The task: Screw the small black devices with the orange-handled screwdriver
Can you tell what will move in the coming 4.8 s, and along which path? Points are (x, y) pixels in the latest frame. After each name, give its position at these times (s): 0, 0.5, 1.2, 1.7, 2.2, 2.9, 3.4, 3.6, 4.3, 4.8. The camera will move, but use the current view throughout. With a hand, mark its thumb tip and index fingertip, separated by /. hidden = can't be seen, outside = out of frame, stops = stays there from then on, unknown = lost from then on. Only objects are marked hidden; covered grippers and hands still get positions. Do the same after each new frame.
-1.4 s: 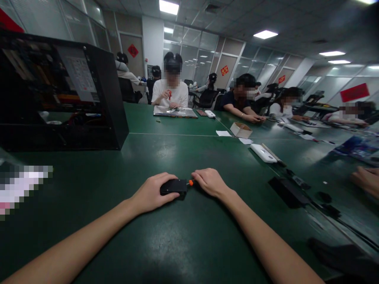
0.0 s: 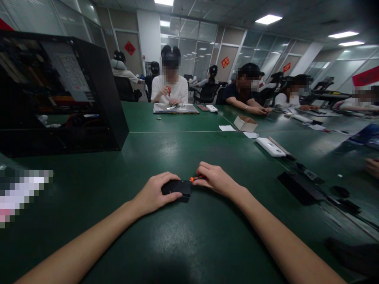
orange-handled screwdriver: (194, 179) (187, 178) (188, 177) (182, 177) (182, 192) stops
black device body with green circuit board: (180, 196) (179, 196) (179, 195) (179, 195) (168, 196) (259, 155) (262, 161) stops
black device cover: (176, 187) (176, 187) (175, 184) (153, 161) (152, 162) (168, 167) (175, 170) (176, 177) (273, 152) (264, 155)
left hand: (181, 194)/(181, 183) (181, 194)/(181, 181) (180, 189)/(179, 179) (148, 153)/(159, 158) (147, 154)/(160, 158) (171, 172)/(171, 161) (176, 179)/(174, 167) (176, 178)/(178, 173) (173, 176)/(177, 174) (174, 175)/(177, 173)
right hand: (192, 183)/(198, 178) (191, 181)/(187, 178) (191, 181)/(188, 178) (188, 183)/(182, 179) (170, 208)/(165, 185) (258, 154)/(265, 149) (218, 158)/(220, 141) (186, 184)/(177, 171) (269, 153)/(270, 149) (264, 156)/(264, 153)

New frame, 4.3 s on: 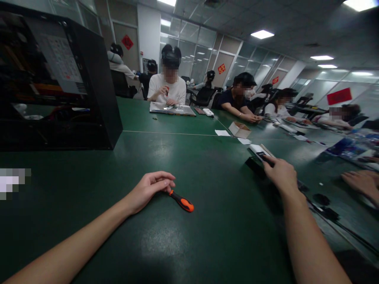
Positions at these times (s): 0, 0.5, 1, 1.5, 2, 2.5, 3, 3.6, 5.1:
orange-handled screwdriver: (178, 199) (178, 199) (178, 199) (178, 199) (178, 199) (178, 199) (178, 195) (167, 172) (197, 178)
black device cover: (266, 159) (259, 163) (256, 163) (255, 163) (253, 166) (262, 173) stops
black device body with green circuit board: (288, 200) (288, 200) (288, 200) (288, 200) (288, 200) (288, 200) (277, 206) (164, 238) (186, 217)
black device cover: hidden hidden hidden hidden hidden hidden (276, 192) (172, 213) (183, 207)
left hand: (171, 181)/(175, 179) (172, 181)/(175, 178) (172, 182)/(175, 179) (171, 182)/(175, 180) (172, 188)/(175, 185) (172, 188)/(176, 185) (176, 198)/(181, 196) (167, 180)/(173, 165) (185, 214)/(187, 199)
right hand: (263, 160)/(263, 156) (258, 162)/(257, 159) (258, 161)/(256, 159) (258, 163)/(255, 159) (258, 165)/(255, 160) (261, 164)/(266, 158) (270, 198)/(280, 199) (181, 193)/(185, 179) (200, 177)/(196, 174)

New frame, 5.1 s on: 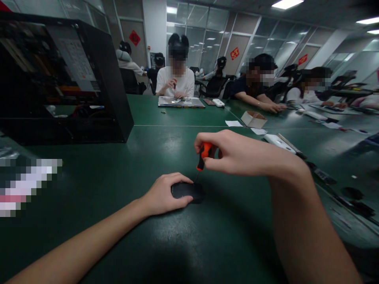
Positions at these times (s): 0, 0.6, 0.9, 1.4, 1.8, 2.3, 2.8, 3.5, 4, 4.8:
orange-handled screwdriver: (201, 164) (193, 173) (190, 176) (191, 179) (216, 173) (209, 172) (229, 173) (227, 171) (217, 172) (206, 172)
right hand: (204, 163)/(200, 160) (195, 167)/(194, 166) (189, 171)/(191, 171) (195, 181)/(191, 186) (221, 172)/(210, 175) (214, 169)/(205, 174) (236, 151)/(235, 157) (236, 147)/(234, 158) (218, 150)/(216, 160) (201, 152)/(202, 162)

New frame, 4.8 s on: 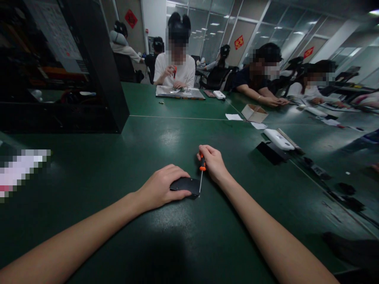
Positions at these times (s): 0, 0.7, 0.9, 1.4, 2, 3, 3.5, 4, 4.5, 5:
orange-handled screwdriver: (203, 166) (206, 165) (207, 165) (205, 164) (199, 163) (192, 167) (190, 166) (185, 167) (185, 166) (193, 165)
black device body with green circuit board: (187, 192) (184, 191) (184, 188) (184, 188) (185, 185) (183, 183) (181, 182) (182, 183) (180, 182) (179, 180)
black device cover: (185, 185) (182, 184) (182, 181) (183, 180) (182, 178) (181, 175) (180, 174) (180, 175) (179, 173) (174, 167)
left hand: (191, 194)/(190, 181) (189, 193)/(190, 179) (188, 190)/(190, 177) (189, 189)/(189, 175) (187, 187)/(189, 170) (186, 184)/(183, 170) (185, 184)/(184, 169) (185, 185)/(184, 169) (185, 184)/(184, 167) (181, 173)/(179, 163)
right hand: (198, 145)/(200, 155) (217, 140)/(213, 149) (216, 140)/(212, 150) (211, 140)/(209, 152) (208, 145)/(209, 155) (197, 168)/(195, 168) (197, 170)/(193, 166) (195, 169)/(187, 167) (194, 168)/(186, 165) (198, 167)/(193, 164)

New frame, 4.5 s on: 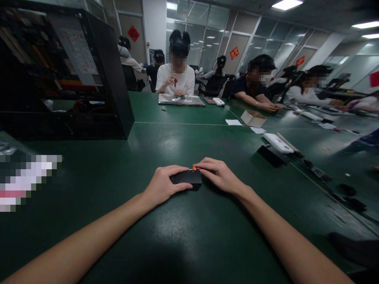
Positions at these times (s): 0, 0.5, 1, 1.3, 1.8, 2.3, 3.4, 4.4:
orange-handled screwdriver: (195, 168) (202, 167) (191, 179) (182, 188) stops
black device body with green circuit board: (188, 185) (187, 183) (175, 181) (195, 186) (294, 180) stops
black device cover: (186, 177) (182, 170) (163, 153) (168, 154) (182, 167) (189, 194) (298, 175) (296, 175)
left hand: (192, 187)/(191, 171) (188, 176)/(186, 166) (162, 148)/(170, 153) (168, 153)/(174, 156) (187, 176)/(188, 160) (190, 204)/(204, 190) (196, 199)/(204, 193) (196, 202)/(204, 195)
right hand: (200, 171)/(192, 169) (204, 171)/(198, 168) (176, 191)/(174, 169) (199, 192)/(196, 171) (292, 180)/(298, 173) (191, 208)/(185, 187) (300, 178)/(299, 173) (301, 180)/(302, 173)

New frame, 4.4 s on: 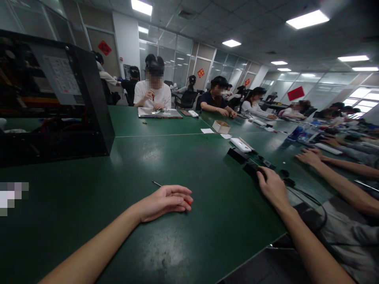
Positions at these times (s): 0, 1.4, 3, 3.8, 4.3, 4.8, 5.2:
right hand: (258, 172)/(258, 166) (262, 172)/(265, 170) (262, 174)/(268, 174) (261, 174)/(266, 169) (251, 165)/(247, 162) (254, 170)/(254, 165) (255, 168)/(253, 166)

